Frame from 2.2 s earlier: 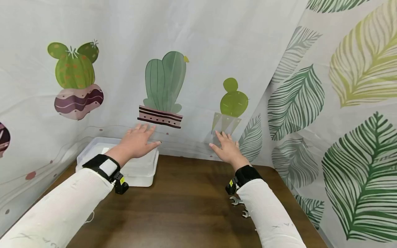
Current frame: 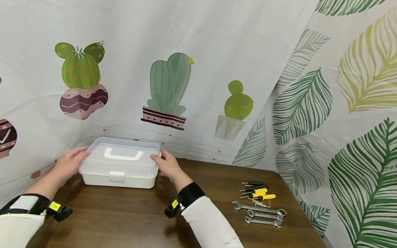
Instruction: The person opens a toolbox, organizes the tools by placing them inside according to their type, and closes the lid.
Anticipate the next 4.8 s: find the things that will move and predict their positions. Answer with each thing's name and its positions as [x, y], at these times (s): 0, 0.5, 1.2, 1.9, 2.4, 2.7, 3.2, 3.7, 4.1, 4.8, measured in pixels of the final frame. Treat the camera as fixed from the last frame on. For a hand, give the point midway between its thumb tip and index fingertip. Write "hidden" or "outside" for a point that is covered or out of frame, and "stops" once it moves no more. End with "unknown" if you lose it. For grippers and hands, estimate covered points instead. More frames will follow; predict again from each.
white plastic toolbox with clear lid: [120, 163] [121, 163] [123, 165] [137, 172] [151, 178] [161, 181] [171, 187] [178, 190] stops
left hand: [86, 148] [86, 150] [89, 152] [104, 160] [118, 165] [126, 168] [138, 173] [144, 175] stops
right hand: [154, 151] [151, 152] [154, 153] [168, 160] [181, 167] [191, 172] [204, 178] [210, 181] [211, 182] [216, 179]

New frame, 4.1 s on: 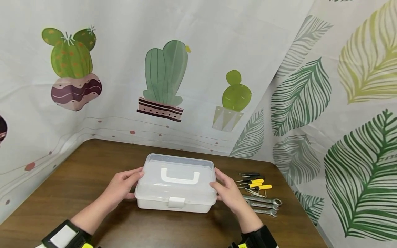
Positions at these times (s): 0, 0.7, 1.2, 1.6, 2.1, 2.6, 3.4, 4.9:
right hand: [208, 174] [213, 171] [188, 200] [169, 219] [173, 208] [177, 205] stops

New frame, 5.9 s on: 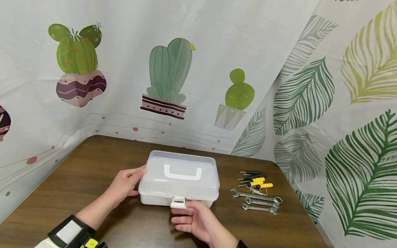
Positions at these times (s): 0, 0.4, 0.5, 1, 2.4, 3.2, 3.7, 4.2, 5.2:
left hand: [144, 168] [145, 168] [145, 168] [145, 168] [145, 168] [145, 167] [145, 171] [144, 173] [146, 179]
right hand: [179, 203] [177, 208] [177, 209] [176, 215] [180, 222] [211, 190] [211, 181] [209, 181] [213, 174]

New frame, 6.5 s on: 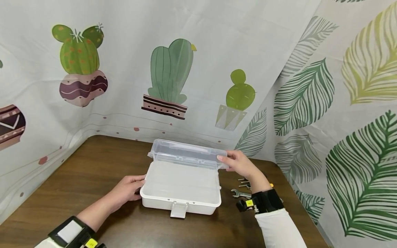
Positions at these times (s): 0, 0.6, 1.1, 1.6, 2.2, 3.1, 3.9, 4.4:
left hand: [146, 178] [147, 178] [147, 181] [146, 182] [146, 184] [146, 187] [145, 188] [144, 191]
right hand: [215, 157] [216, 154] [214, 143] [217, 139] [218, 144] [212, 157] [210, 168] [210, 168]

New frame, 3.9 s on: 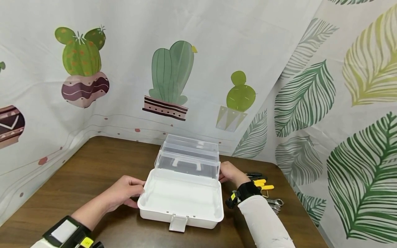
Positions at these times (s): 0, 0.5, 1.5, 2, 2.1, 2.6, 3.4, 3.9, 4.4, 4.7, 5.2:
left hand: [146, 189] [145, 191] [146, 191] [145, 177] [145, 177] [145, 184] stops
right hand: [211, 169] [211, 169] [211, 169] [215, 162] [219, 160] [247, 150] [251, 171] [249, 173] [249, 173] [250, 173] [252, 170]

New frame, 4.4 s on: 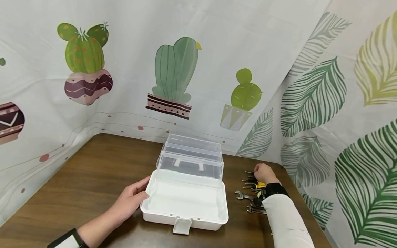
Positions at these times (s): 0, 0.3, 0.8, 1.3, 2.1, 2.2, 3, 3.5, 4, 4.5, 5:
small black screwdriver: [254, 173] [254, 172] [258, 169] [255, 149] [221, 120] [217, 120] [196, 135] [192, 142] stops
right hand: [254, 173] [254, 173] [257, 170] [252, 150] [221, 122] [217, 122] [197, 136] [194, 143] stops

